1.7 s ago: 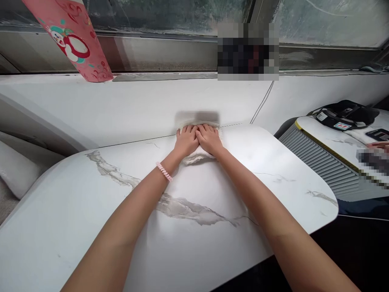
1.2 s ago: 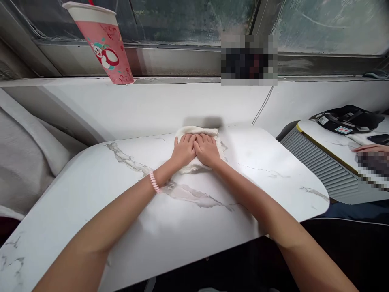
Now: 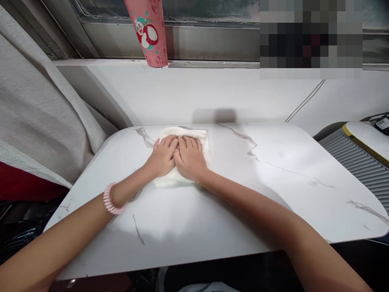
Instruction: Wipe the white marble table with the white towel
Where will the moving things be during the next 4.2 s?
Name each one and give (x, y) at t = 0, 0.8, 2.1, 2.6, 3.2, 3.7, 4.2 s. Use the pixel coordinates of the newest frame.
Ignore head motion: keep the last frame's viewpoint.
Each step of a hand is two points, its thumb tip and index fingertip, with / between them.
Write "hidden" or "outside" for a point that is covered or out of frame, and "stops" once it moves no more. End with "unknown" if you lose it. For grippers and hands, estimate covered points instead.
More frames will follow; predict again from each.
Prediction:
white towel: (181, 156) (156, 153) (125, 166) (131, 141) (95, 193) (86, 239) (119, 172)
left hand: (177, 152)/(182, 143) (153, 147)/(156, 141) (122, 165)/(130, 152) (128, 140)/(136, 132) (86, 194)/(95, 173) (74, 244)/(77, 211) (115, 173)/(119, 157)
right hand: (177, 150)/(177, 141) (152, 145)/(149, 139) (115, 162)/(121, 149) (124, 136)/(128, 128) (76, 194)/(83, 174) (57, 251)/(65, 215) (110, 170)/(109, 156)

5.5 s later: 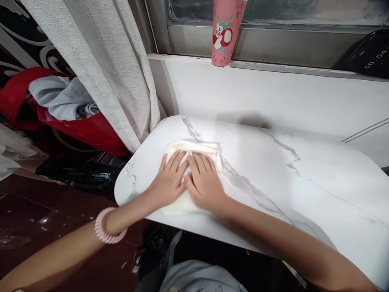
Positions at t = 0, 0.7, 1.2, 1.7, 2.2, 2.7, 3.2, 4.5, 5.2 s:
white towel: (191, 177) (217, 176) (233, 136) (238, 136) (242, 162) (273, 226) (282, 175) (300, 174) (353, 213)
left hand: (188, 176)/(192, 159) (217, 176)/(218, 160) (234, 134)/(235, 125) (240, 130)/(238, 122) (244, 161)/(243, 147) (279, 232)/(275, 199) (285, 174)/(283, 158) (310, 176)/(303, 159) (370, 217)/(354, 193)
right hand: (187, 175)/(187, 158) (217, 175)/(215, 158) (234, 130)/(232, 123) (241, 128)/(236, 121) (246, 159)/(241, 146) (277, 231)/(274, 196) (286, 171)/(279, 155) (313, 172)/(301, 158) (367, 210)/(353, 189)

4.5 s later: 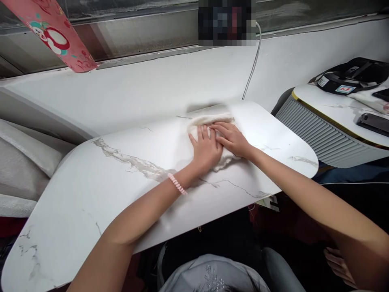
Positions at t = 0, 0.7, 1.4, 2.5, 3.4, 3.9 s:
white towel: (214, 142) (251, 152) (233, 113) (292, 161) (247, 116) (240, 109)
left hand: (219, 140)/(214, 128) (258, 150)/(250, 137) (236, 107)/(234, 102) (302, 161)/(290, 142) (251, 112)/(248, 105) (241, 103)/(242, 99)
right hand: (216, 137)/(209, 128) (252, 147)/(244, 136) (235, 106)/(229, 100) (299, 155)/(286, 141) (248, 109)/(241, 104) (240, 101)/(234, 98)

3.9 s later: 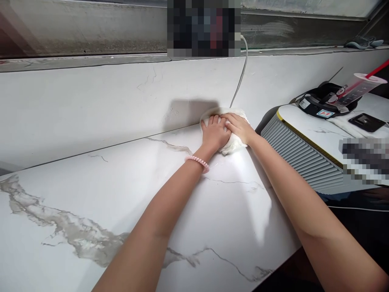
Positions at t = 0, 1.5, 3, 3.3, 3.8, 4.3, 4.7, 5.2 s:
white towel: (225, 131) (222, 233) (167, 182) (171, 257) (141, 291) (135, 184) (130, 160) (124, 170)
left hand: (227, 126)/(227, 120) (228, 230)/(225, 195) (168, 180)/(167, 160) (174, 248)/(176, 210) (137, 284)/(149, 235) (132, 181)/(139, 161) (126, 157)/(132, 142) (119, 169)/(123, 152)
right hand: (226, 123)/(219, 118) (220, 235)/(214, 200) (166, 177)/(160, 161) (167, 257)/(163, 218) outside/(130, 246) (131, 178)/(129, 162) (125, 153)/(122, 142) (116, 165)/(114, 152)

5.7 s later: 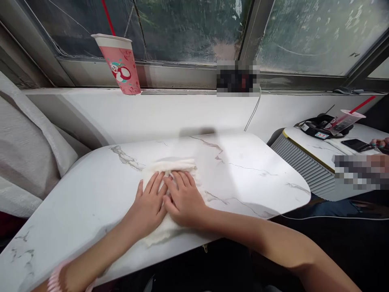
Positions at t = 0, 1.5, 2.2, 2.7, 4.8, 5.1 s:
white towel: (170, 200) (135, 158) (83, 230) (77, 221) (95, 225) (127, 176)
left hand: (166, 197)/(171, 178) (133, 154)/(137, 147) unknown
right hand: (164, 196)/(165, 177) (130, 152)/(130, 146) (60, 266)/(71, 223) (64, 216)/(76, 193) (86, 234)/(87, 212) (122, 173)/(121, 164)

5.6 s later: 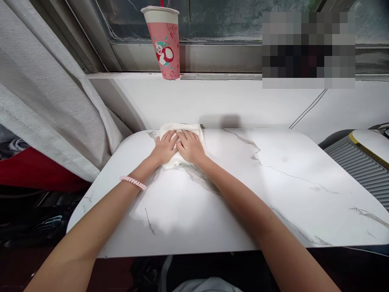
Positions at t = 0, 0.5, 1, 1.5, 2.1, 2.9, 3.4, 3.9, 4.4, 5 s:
white towel: (181, 147) (189, 186) (214, 198) (218, 145) (221, 138) (231, 157) (262, 198) (260, 170) (254, 140) (259, 144)
left hand: (179, 144)/(180, 136) (188, 189)/(188, 170) (219, 198)/(216, 176) (222, 144)/(221, 134) (224, 135)/(222, 127) (234, 155)/(230, 144) (264, 197)/(259, 176) (267, 169)/(264, 154) (261, 137)/(258, 129) (264, 142)/(259, 134)
right hand: (179, 142)/(176, 134) (187, 187)/(182, 171) (218, 198)/(211, 177) (221, 141)/(216, 133) (223, 132)/(218, 125) (233, 153)/(227, 144) (267, 196)/(256, 175) (266, 166)/(259, 154) (260, 135)/(253, 127) (263, 140)/(257, 131)

